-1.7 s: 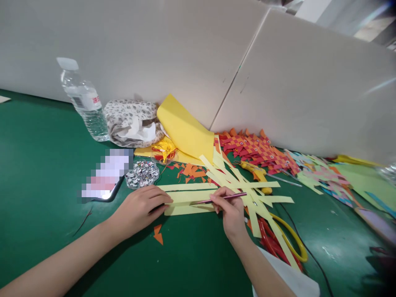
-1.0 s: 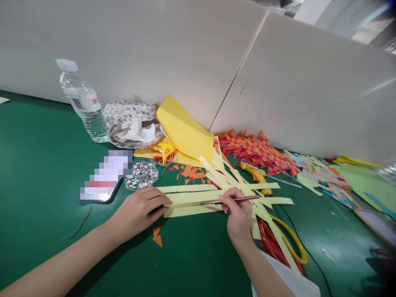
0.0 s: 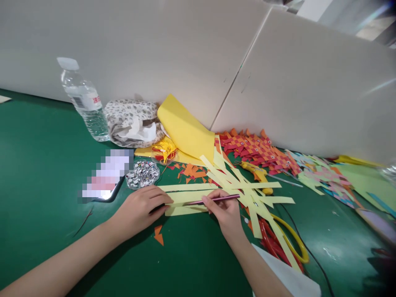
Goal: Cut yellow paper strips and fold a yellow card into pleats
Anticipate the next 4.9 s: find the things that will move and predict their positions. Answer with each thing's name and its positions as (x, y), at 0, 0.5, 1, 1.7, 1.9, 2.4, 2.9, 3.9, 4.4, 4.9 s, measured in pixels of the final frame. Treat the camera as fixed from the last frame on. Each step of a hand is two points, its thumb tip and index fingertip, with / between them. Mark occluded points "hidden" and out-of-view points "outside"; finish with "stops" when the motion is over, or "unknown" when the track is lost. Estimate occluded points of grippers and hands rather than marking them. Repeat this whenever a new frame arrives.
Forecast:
pink craft knife: (209, 200) (216, 201) (200, 202) (213, 200) (213, 201) (200, 203) (194, 204) (195, 203) (204, 201) (215, 200)
left hand: (167, 204)/(172, 204) (167, 204)/(172, 204) (167, 204)/(172, 204) (167, 204)/(171, 204) (164, 207)/(165, 208) (162, 219)/(168, 219) (162, 220)/(168, 219) (162, 218)/(164, 219) stops
right hand: (203, 196)/(208, 205) (207, 196)/(210, 205) (192, 199)/(197, 206) (205, 196)/(210, 205) (205, 196)/(210, 205) (190, 201)/(194, 206) (185, 202)/(189, 207) (185, 200)/(190, 206) (196, 197)/(201, 204) (206, 195)/(210, 203)

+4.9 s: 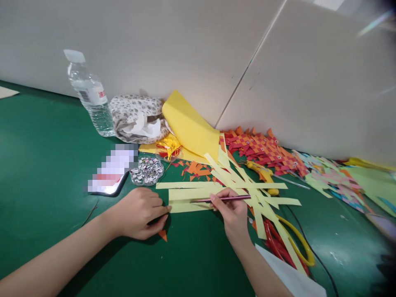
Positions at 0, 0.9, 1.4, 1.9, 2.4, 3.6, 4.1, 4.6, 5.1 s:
pink craft knife: (221, 199) (200, 202) (203, 202) (215, 200) (205, 196) (212, 206) (205, 216) (197, 209) (209, 203)
creased pale yellow card: (202, 200) (203, 200) (203, 200) (203, 200) (204, 199) (210, 212) (215, 219) (214, 202) (212, 200)
left hand: (166, 215)/(169, 215) (167, 215)/(169, 215) (167, 215)/(169, 215) (167, 215)/(170, 215) (166, 215)/(170, 215) (181, 207)/(163, 217) (182, 214)/(170, 225) (173, 219)/(178, 214) (172, 221)/(179, 215)
right hand: (211, 193)/(216, 202) (190, 199)/(193, 205) (192, 199)/(197, 207) (206, 194)/(210, 204) (196, 201)/(189, 199) (193, 206)/(199, 215) (191, 208)/(189, 216) (195, 207)/(183, 214) (206, 201)/(192, 200)

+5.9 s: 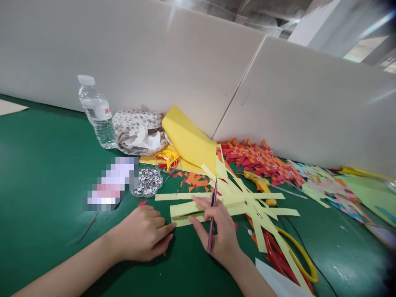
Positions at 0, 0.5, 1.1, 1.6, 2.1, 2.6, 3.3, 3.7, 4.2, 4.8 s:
pink craft knife: (213, 214) (204, 218) (207, 220) (199, 211) (207, 220) (204, 219) stops
creased pale yellow card: (209, 210) (207, 210) (207, 209) (206, 204) stops
right hand: (198, 218)/(200, 220) (196, 215)/(191, 215) (193, 219)/(193, 221) (192, 207)/(185, 206) (188, 212)/(194, 221) (185, 214)/(188, 221) stops

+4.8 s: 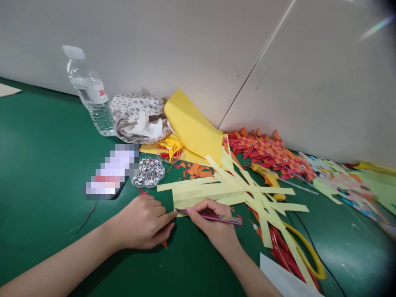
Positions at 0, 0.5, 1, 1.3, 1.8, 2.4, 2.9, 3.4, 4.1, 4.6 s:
pink craft knife: (209, 216) (211, 217) (214, 217) (213, 217) (212, 217) (214, 217) (218, 217) (217, 237) (224, 209) (230, 221)
creased pale yellow card: (209, 196) (209, 197) (208, 197) (208, 197) (208, 197) (209, 198) (209, 197) (208, 200) (195, 203) (206, 188)
left hand: (173, 223)/(174, 219) (173, 223)/(174, 219) (172, 222)/(175, 217) (173, 223)/(175, 218) (172, 223)/(174, 219) (173, 223)/(176, 218) (173, 223)/(176, 218) (173, 224)/(179, 216) (172, 213)/(176, 212) (188, 224)/(188, 218)
right hand: (188, 208)/(191, 215) (191, 207)/(196, 217) (194, 207)/(200, 217) (193, 207)/(198, 216) (192, 207)/(197, 217) (193, 206)/(199, 216) (196, 205)/(201, 216) (197, 221)/(193, 207) (215, 202)/(217, 204) (208, 204)/(221, 207)

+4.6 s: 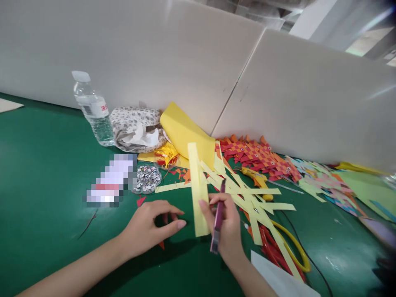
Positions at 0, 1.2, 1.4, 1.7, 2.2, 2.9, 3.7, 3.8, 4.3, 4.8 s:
pink craft knife: (218, 217) (208, 225) (208, 222) (200, 226) (222, 220) (212, 219) (221, 221) (205, 229) (241, 206) (209, 211)
creased pale yellow card: (198, 190) (188, 210) (187, 208) (180, 205) (188, 194) (186, 185) (189, 186) (189, 189) (189, 189) (188, 184)
narrow pale yellow paper strip: hidden (178, 206) (173, 197) (171, 197) (171, 197) (159, 197) (174, 196) (177, 199) (217, 184) (224, 185)
left hand: (182, 222)/(183, 217) (179, 212)/(173, 220) (179, 211)/(175, 220) (182, 222)/(171, 234) (180, 214)/(178, 222) (180, 222)/(180, 224) (182, 219)/(169, 236) (182, 225)/(168, 241) (183, 225)/(175, 238) (182, 223)/(175, 237)
right hand: (200, 203)/(211, 206) (188, 208)/(201, 216) (190, 205)/(201, 213) (183, 215)/(195, 214) (194, 211)/(208, 205) (190, 214)/(205, 205) (195, 209)/(211, 209) (182, 222)/(196, 223) (230, 188)/(239, 189) (198, 203)/(205, 206)

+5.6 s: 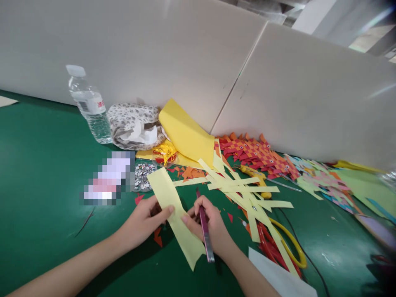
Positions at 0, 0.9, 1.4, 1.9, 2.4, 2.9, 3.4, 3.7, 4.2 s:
pink craft knife: (204, 224) (208, 223) (204, 213) (230, 219) (207, 207) (196, 202) (193, 205) (191, 204) (190, 202)
creased pale yellow card: (176, 216) (182, 203) (191, 199) (193, 204) stops
left hand: (174, 207)/(173, 209) (171, 224)/(181, 198) (168, 208)/(174, 187) (167, 215)/(174, 203) (168, 214)/(174, 202) (163, 216)/(172, 199) stops
right hand: (182, 220)/(197, 217) (195, 210)/(206, 216) (196, 207)/(201, 208) (217, 204)/(200, 205) (182, 204)/(190, 209) (173, 205)/(185, 212) (171, 207)/(182, 214) stops

